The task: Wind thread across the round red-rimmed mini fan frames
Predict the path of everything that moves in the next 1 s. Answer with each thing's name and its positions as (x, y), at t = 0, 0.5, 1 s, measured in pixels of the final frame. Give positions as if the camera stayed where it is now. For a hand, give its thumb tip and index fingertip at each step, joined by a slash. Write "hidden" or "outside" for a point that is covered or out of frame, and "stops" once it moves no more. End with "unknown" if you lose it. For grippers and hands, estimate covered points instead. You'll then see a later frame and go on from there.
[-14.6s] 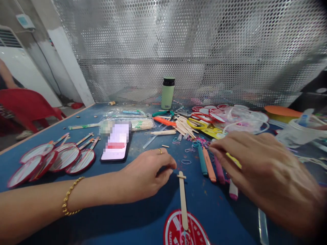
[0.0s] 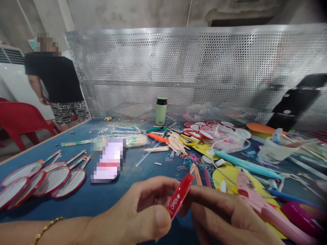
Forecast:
round red-rimmed mini fan with stick handle: (179, 197) (188, 219) (186, 213)
left hand: (177, 223)/(193, 205) outside/(192, 201) outside/(186, 206)
right hand: (186, 203)/(170, 208) (182, 208)/(176, 223) (184, 205)/(193, 219)

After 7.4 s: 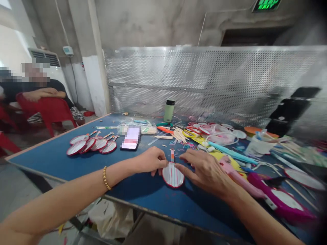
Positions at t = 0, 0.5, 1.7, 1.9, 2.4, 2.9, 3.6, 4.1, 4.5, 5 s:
round red-rimmed mini fan with stick handle: (173, 175) (172, 171) (176, 161) (176, 161) (177, 162) (173, 165) (174, 163) (176, 161) (176, 156) (180, 169)
left hand: (166, 166)/(164, 170) (165, 163)/(164, 166) (169, 157)/(165, 163) (170, 157)/(165, 163) (171, 157)/(166, 163) (166, 142)/(169, 144) (175, 141)/(174, 146) (175, 152)/(171, 156) (176, 151)/(170, 156) (181, 161)/(173, 163)
right hand: (177, 165)/(180, 163) (171, 184)/(177, 168) (175, 170)/(179, 154) (175, 171)/(179, 153) (175, 172)/(181, 155) (173, 173)/(176, 155) (173, 172)/(178, 155) (174, 170)/(181, 154) (185, 158)/(190, 152) (195, 143)/(191, 139)

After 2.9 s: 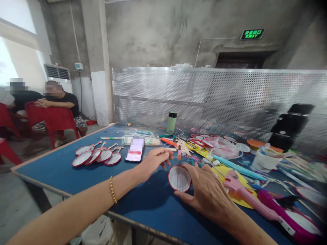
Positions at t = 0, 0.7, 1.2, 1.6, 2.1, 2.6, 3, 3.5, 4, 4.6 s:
round red-rimmed mini fan with stick handle: (179, 179) (180, 177) (182, 175) (182, 170) (187, 184) (190, 190) (189, 189) (187, 188) (187, 187) (189, 193)
left hand: (171, 155)/(174, 157) (180, 154)/(180, 159) (181, 166)/(177, 170) (182, 165)/(176, 170) (188, 175)/(180, 177) (190, 180)/(182, 182) (190, 180)/(181, 181) (188, 178)/(180, 180) (188, 178)/(180, 179) (190, 182)/(181, 183)
right hand: (179, 188)/(182, 169) (179, 187)/(184, 169) (180, 185)/(187, 168) (192, 172)/(196, 166) (201, 157)/(196, 153) (198, 161)/(194, 161) (200, 159)/(199, 164) (216, 153)/(215, 158) (204, 156)/(201, 154) (196, 157)/(195, 167)

